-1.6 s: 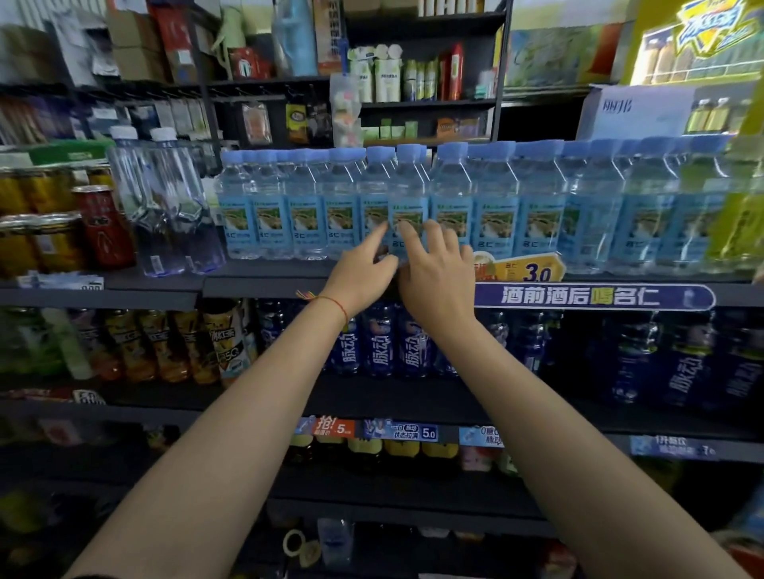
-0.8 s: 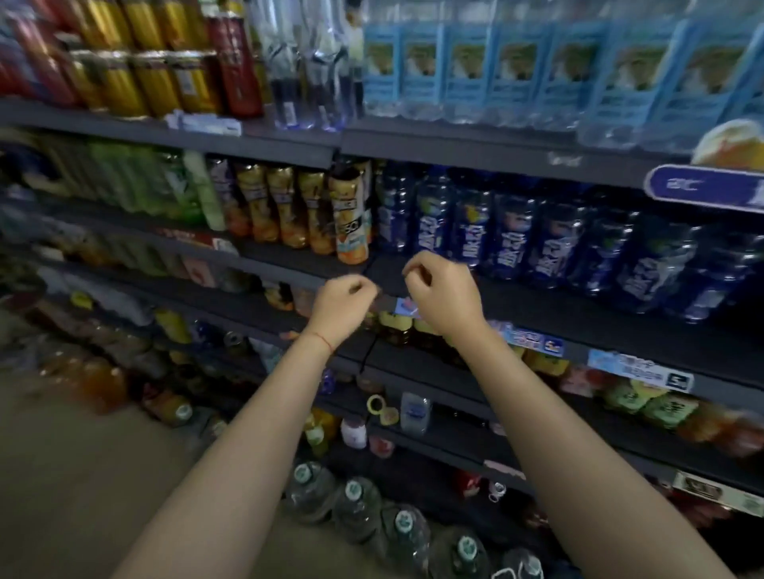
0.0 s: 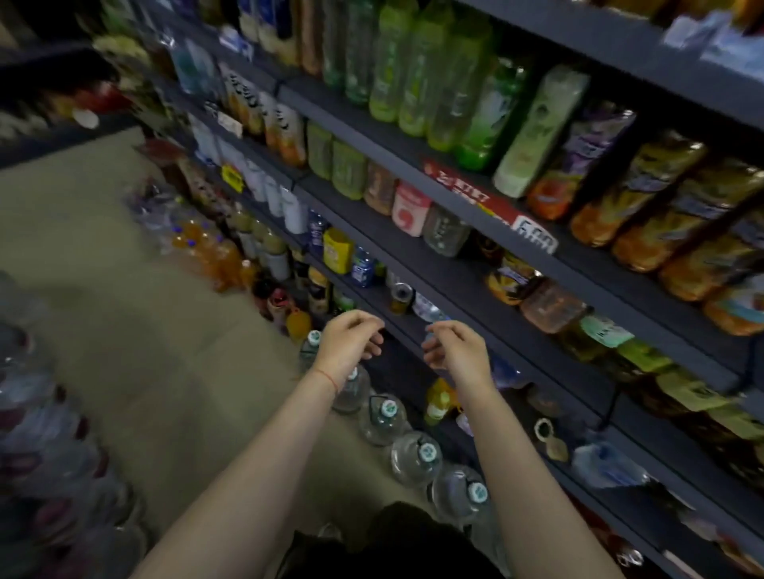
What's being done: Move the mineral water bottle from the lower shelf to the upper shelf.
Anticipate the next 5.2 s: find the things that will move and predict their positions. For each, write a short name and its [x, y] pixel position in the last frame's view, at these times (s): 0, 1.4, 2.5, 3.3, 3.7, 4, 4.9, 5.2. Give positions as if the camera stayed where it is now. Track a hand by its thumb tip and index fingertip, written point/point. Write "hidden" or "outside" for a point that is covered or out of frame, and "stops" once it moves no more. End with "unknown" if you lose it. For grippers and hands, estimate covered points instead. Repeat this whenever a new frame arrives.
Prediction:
small water bottle with light blue label: hidden [151, 26] [135, 41] outside outside outside hidden hidden
left hand: [377, 323]/[381, 331] [157, 49]/[163, 52] [159, 46]/[162, 49] [360, 18]/[379, 20] outside outside unknown
right hand: [440, 330]/[427, 334] [168, 58]/[187, 48] [171, 58]/[159, 67] [357, 10]/[365, 19] [599, 3]/outside outside unknown

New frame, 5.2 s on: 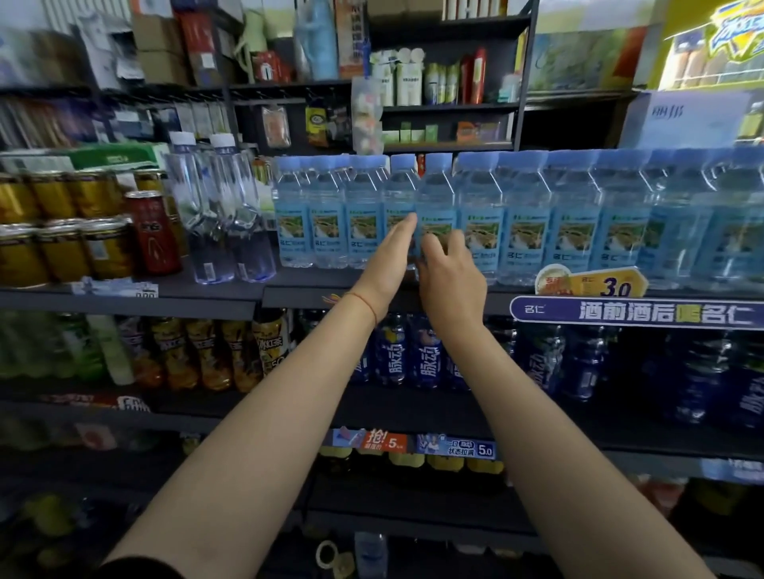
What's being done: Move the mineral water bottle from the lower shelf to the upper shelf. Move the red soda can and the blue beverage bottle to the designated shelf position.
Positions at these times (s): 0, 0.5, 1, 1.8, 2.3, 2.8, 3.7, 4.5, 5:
tall red soda can: outside outside outside outside outside [28, 205] [152, 226] [160, 234] [166, 236]
left hand: [420, 210]/[421, 218] [259, 277]/[271, 291] outside outside outside outside/[15, 217] [109, 241]/[114, 232] [108, 247]/[110, 234] outside
right hand: [427, 276]/[430, 259] [305, 274]/[317, 289] outside outside outside outside/[17, 166] [114, 198]/[154, 176] [144, 247]/[150, 188] outside

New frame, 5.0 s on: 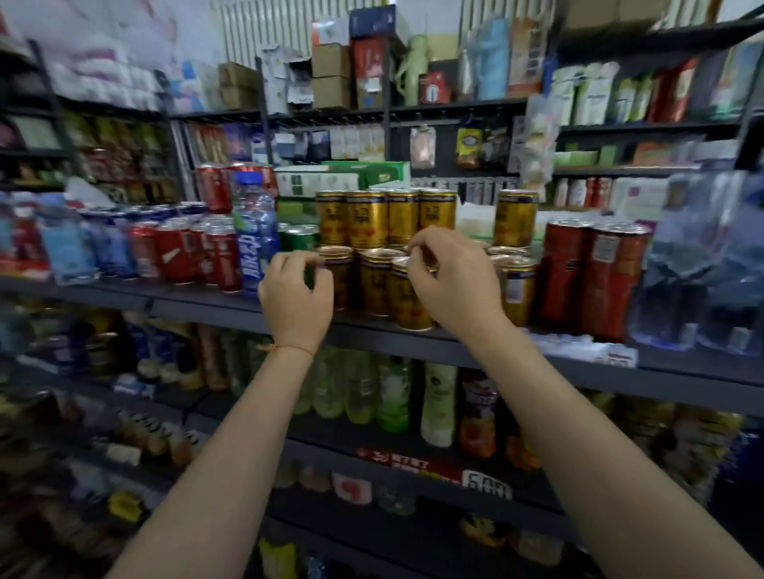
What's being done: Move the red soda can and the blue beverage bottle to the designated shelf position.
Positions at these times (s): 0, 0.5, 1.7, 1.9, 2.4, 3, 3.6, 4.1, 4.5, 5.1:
blue Mizone drink bottle: [254, 233] [262, 235] [504, 558] outside outside outside outside outside outside outside
left hand: [319, 269]/[322, 263] [227, 312]/[234, 300] [503, 512]/[536, 534] outside outside outside outside outside outside outside
right hand: [415, 248]/[411, 254] [237, 264]/[279, 255] [583, 542]/[520, 568] outside outside outside outside outside outside outside

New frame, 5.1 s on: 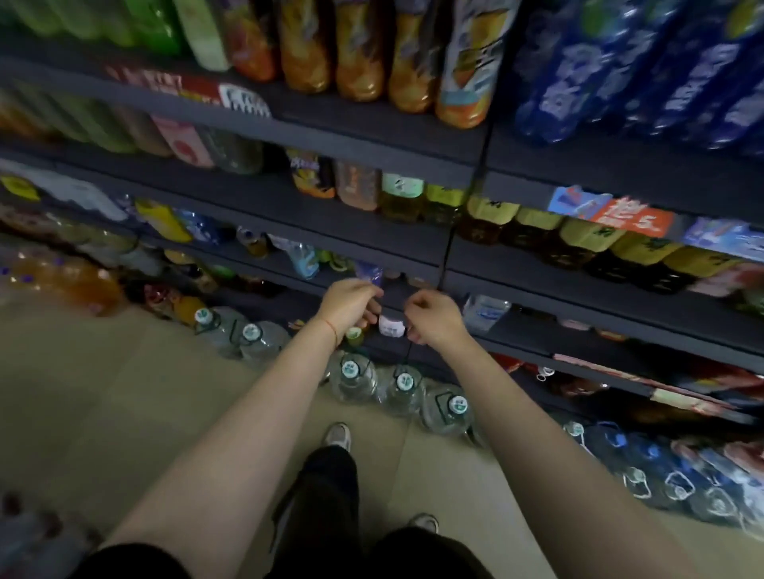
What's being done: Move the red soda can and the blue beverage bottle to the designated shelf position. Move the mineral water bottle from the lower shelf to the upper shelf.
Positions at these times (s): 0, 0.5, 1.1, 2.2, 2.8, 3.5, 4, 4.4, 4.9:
blue Mizone drink bottle with peach label: [368, 272] [361, 269] [347, 305] outside outside outside stops
left hand: [377, 292]/[381, 297] [334, 290]/[335, 293] [341, 294]/[343, 290] [738, 151]/outside outside [762, 141]/outside [349, 271]/[357, 279] [267, 272]/[271, 283] [265, 281]/[265, 278]
right hand: [411, 308]/[403, 315] [349, 271]/[380, 268] [339, 309]/[352, 312] [724, 108]/outside outside outside [386, 287]/[404, 292] [296, 266]/[310, 261] [277, 257]/[301, 247]

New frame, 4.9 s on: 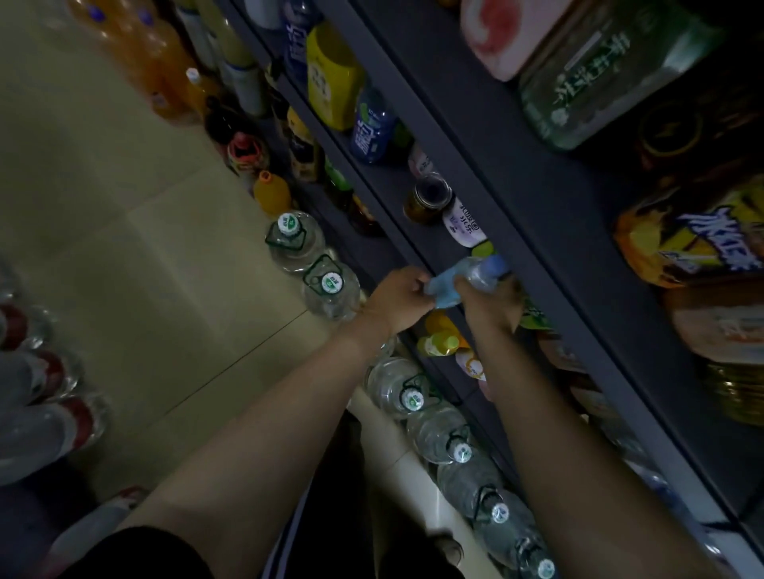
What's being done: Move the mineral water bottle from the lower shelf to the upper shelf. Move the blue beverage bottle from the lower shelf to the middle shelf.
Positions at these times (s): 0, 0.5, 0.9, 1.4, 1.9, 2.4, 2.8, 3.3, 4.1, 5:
small water bottle with light blue label: [463, 279] [523, 427] hidden hidden hidden hidden hidden hidden hidden hidden
blue Mizone drink bottle: [374, 123] [374, 123] [374, 123] [374, 123] [374, 123] [374, 123] [374, 123] [374, 123] [374, 123] [336, 153]
left hand: [426, 302]/[423, 288] [592, 472]/[564, 435] unknown
right hand: [461, 275]/[493, 276] [601, 412]/[562, 396] unknown

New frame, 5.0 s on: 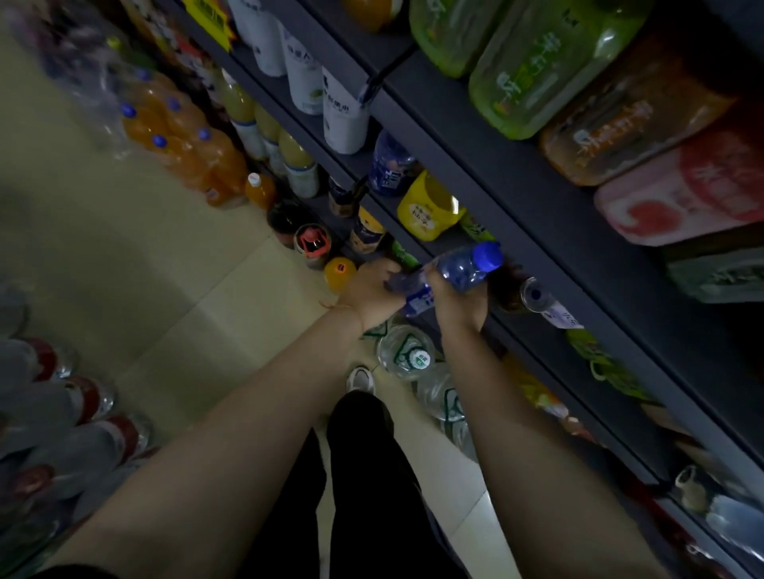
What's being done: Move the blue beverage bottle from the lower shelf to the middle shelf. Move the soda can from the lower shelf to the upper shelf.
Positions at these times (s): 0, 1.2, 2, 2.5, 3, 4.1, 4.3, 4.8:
blue Mizone drink bottle: [444, 277] hidden outside outside outside hidden hidden hidden
short gold drink can: [525, 294] [525, 294] [525, 294] [525, 294] [525, 294] [525, 294] [518, 298] [506, 341]

